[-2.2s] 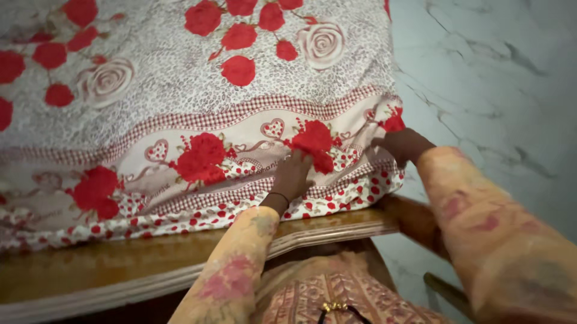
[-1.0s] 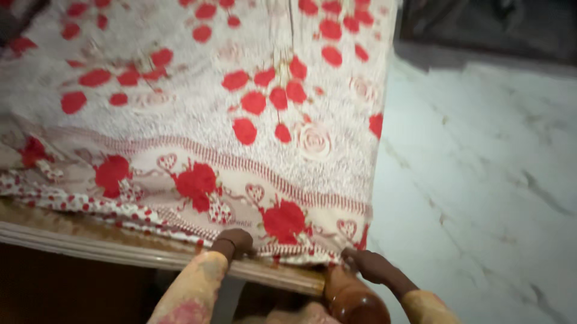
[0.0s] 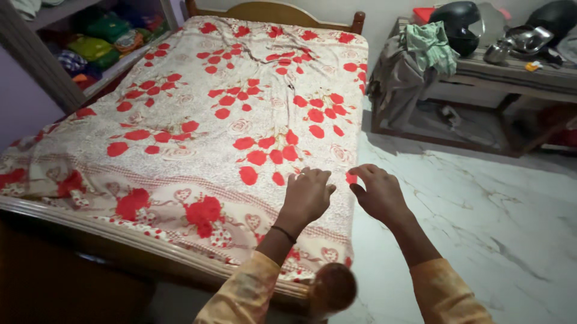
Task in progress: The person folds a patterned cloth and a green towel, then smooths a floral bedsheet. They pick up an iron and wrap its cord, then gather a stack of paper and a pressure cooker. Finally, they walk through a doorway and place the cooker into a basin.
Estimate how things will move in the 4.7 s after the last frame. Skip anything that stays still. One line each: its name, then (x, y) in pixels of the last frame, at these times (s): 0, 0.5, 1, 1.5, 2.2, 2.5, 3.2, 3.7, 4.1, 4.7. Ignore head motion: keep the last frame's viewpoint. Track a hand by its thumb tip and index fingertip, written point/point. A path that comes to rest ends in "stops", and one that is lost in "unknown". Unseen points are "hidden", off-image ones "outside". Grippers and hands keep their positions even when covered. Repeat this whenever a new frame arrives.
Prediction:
white iron with blue cord: (449, 115) (449, 115) (449, 115) (449, 115) (449, 115) (449, 115) (449, 115) (447, 116) (458, 125) (496, 134)
left hand: (333, 186)/(327, 175) (482, 195)/(476, 187) (495, 154)/(490, 150) outside outside (570, 93)/(561, 93) (457, 152)/(447, 149) (448, 161)/(438, 154) (445, 153)/(440, 153) (495, 127)/(494, 130)
right hand: (351, 187)/(351, 174) (499, 192)/(497, 185) (517, 166)/(515, 164) outside outside (575, 101)/(570, 102) (464, 132)/(463, 129) (448, 121)/(452, 116) (456, 123)/(457, 124) (509, 133)/(505, 133)

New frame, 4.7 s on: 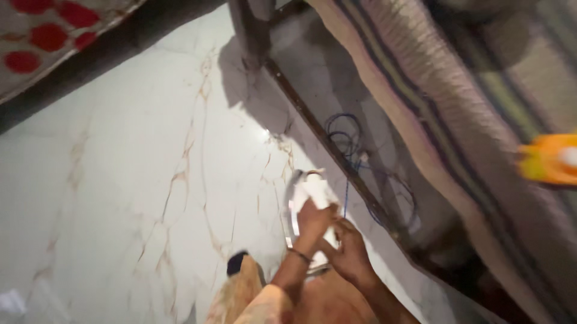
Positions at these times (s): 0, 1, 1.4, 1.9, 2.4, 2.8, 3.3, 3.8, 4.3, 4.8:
white iron with blue cord: (312, 216) outside hidden hidden hidden hidden hidden hidden hidden hidden
left hand: (336, 203)/(330, 206) outside outside unknown
right hand: (323, 238)/(330, 230) outside outside outside outside outside unknown

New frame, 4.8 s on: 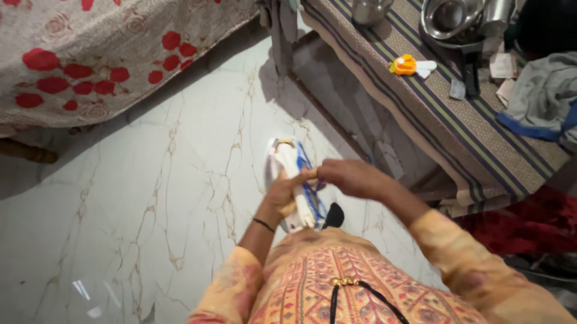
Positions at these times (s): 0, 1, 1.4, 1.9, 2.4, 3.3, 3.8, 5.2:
white iron with blue cord: (292, 184) (323, 170) (327, 151) (324, 118) (337, 94) (378, 140) (429, 118) (541, 116)
left hand: (306, 171)/(305, 168) (335, 165)/(331, 171) (326, 138)/(324, 143) (341, 114)/(342, 117) (328, 77)/(332, 82) (382, 125)/(389, 131) (444, 104)/(442, 110) (552, 143)/(540, 140)
right hand: (325, 185)/(322, 181) (404, 112)/(405, 122) (390, 101)/(391, 98) (352, 119)/(351, 112) (406, 192)/(412, 201) (406, 162)/(409, 164) (463, 186)/(462, 188) (528, 179)/(535, 174)

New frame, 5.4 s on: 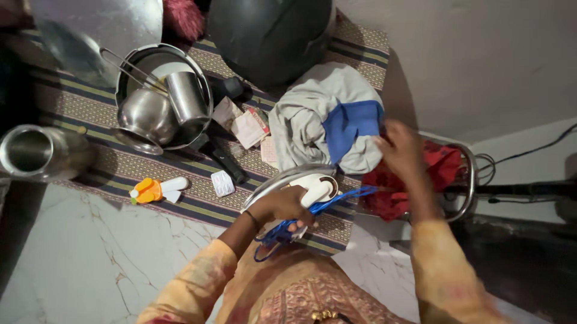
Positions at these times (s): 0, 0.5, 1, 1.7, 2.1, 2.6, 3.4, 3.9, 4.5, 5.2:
white iron with blue cord: (293, 193) (302, 192) (306, 183) (307, 158) (305, 167) (308, 176) stops
grey and blue garment: (328, 119) (325, 119) (477, 48) (468, 121) (433, 94) (230, 134) (106, 92) (75, 126) stops
stack of paper slips: (250, 129) (250, 129) (250, 129) (250, 129) (250, 129) (250, 129) (250, 129) (278, 116) (281, 127) (260, 140)
left hand: (315, 224)/(309, 218) (320, 228)/(314, 214) (325, 211)/(320, 203) (318, 170)/(317, 155) (328, 190)/(320, 156) (257, 173)/(228, 146) (124, 82)/(19, 61) (267, 129)/(266, 119) (270, 130)/(269, 127) (256, 144)/(260, 134)
right hand: (372, 138)/(384, 122) (321, 130)/(333, 102) (514, 78)/(504, 69) (495, 134)/(494, 117) (452, 118)/(470, 90) (283, 179)/(272, 138) (360, 116)/(356, 113) (327, 122)/(336, 120) (337, 131)/(341, 129) (264, 132)/(263, 128)

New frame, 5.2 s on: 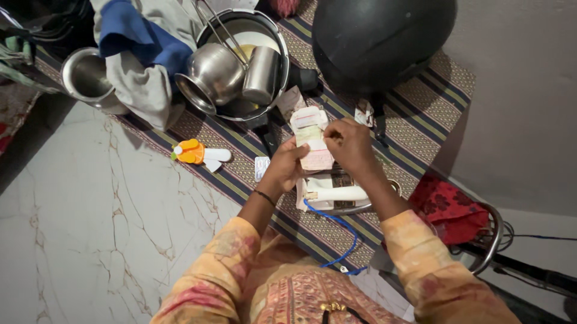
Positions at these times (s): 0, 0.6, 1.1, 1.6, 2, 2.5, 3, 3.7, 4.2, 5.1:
stack of paper slips: (311, 140) (294, 147) (286, 160) (290, 157) (266, 165) (276, 166) (258, 172) (257, 164) stops
matte black helmet: (383, 31) (383, 31) (383, 31) (383, 31) (383, 31) (383, 31) (380, 29) (387, 16) (388, 24) (388, 24)
left hand: (308, 144)/(315, 135) (290, 157)/(291, 141) (287, 162)/(284, 146) (281, 159)/(282, 147) (269, 165)/(259, 151) (276, 169)/(271, 154) (262, 173)/(256, 159) (261, 166)/(255, 151) stops
right hand: (325, 137)/(326, 133) (339, 123)/(342, 102) (313, 122)/(323, 98) (306, 157)/(311, 148) (298, 117)/(306, 101) (284, 171)/(285, 163) (325, 104)/(318, 88) (325, 92)/(321, 59) (318, 106)/(314, 90) (314, 146)/(292, 140)

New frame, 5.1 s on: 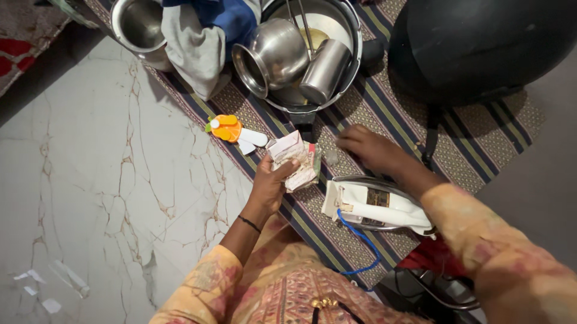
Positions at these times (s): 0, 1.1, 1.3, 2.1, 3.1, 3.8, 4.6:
white iron with blue cord: (377, 205) (377, 205) (377, 205) (377, 205) (377, 205) (377, 205) (474, 196)
stack of paper slips: (295, 161) (291, 162) (293, 164) (309, 160) (307, 159) (320, 159) (294, 174)
left hand: (296, 161)/(290, 146) (292, 163)/(286, 146) (295, 164)/(290, 148) (312, 161)/(307, 146) (307, 157)/(306, 146) (319, 157)/(319, 147) (293, 173)/(294, 162)
right hand: (353, 153)/(333, 141) (368, 172)/(350, 148) (366, 173)/(355, 141) (376, 157)/(372, 155) (411, 151)/(408, 148) (352, 171)/(351, 163) (488, 195)/(497, 195)

